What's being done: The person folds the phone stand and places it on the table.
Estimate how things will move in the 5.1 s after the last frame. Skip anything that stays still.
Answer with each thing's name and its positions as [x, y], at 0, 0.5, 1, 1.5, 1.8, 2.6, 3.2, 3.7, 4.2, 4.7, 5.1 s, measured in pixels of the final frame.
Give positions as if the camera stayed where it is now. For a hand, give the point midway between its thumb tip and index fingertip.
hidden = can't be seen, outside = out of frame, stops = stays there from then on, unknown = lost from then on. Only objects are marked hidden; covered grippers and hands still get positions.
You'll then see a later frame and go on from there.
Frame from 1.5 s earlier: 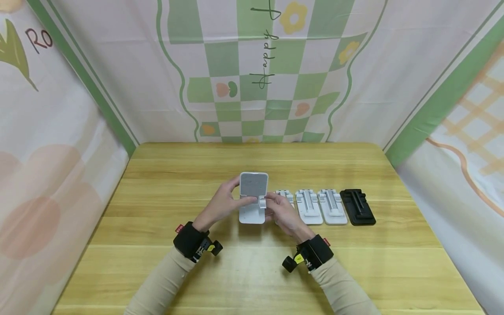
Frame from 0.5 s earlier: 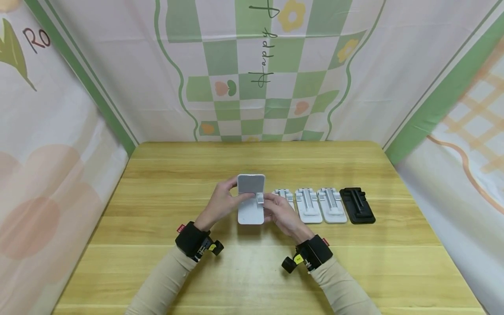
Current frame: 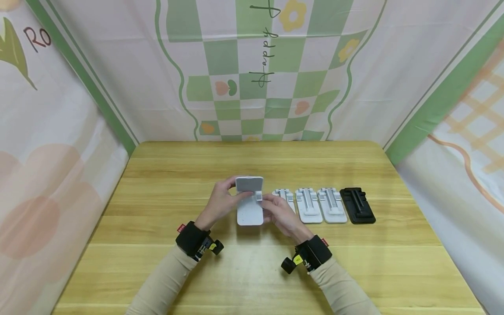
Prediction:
left hand: [260, 188] [258, 188] [258, 187] [257, 187] [258, 187] [262, 186] [262, 189] [263, 190] [264, 194] [265, 198] [266, 202]

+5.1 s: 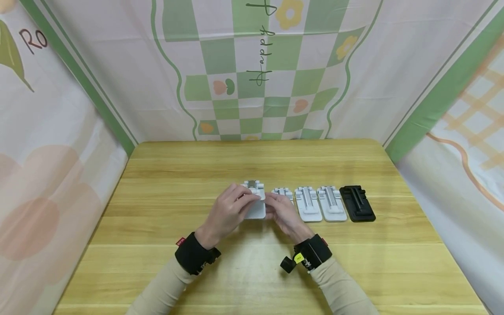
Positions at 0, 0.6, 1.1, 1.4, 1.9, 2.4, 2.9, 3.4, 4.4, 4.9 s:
left hand: [264, 201] [265, 205] [266, 208] [266, 208] [266, 200] [251, 185] [255, 190] [256, 191] [258, 194] [258, 195]

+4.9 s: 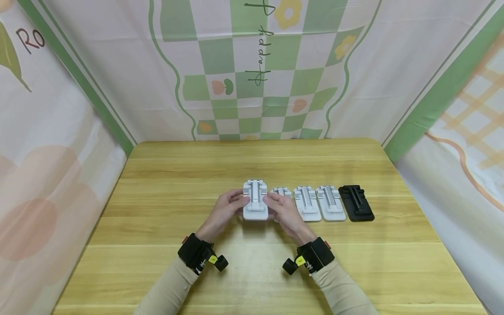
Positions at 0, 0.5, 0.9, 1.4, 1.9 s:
right hand: [272, 197] [276, 194] [293, 180] [300, 178] [304, 179]

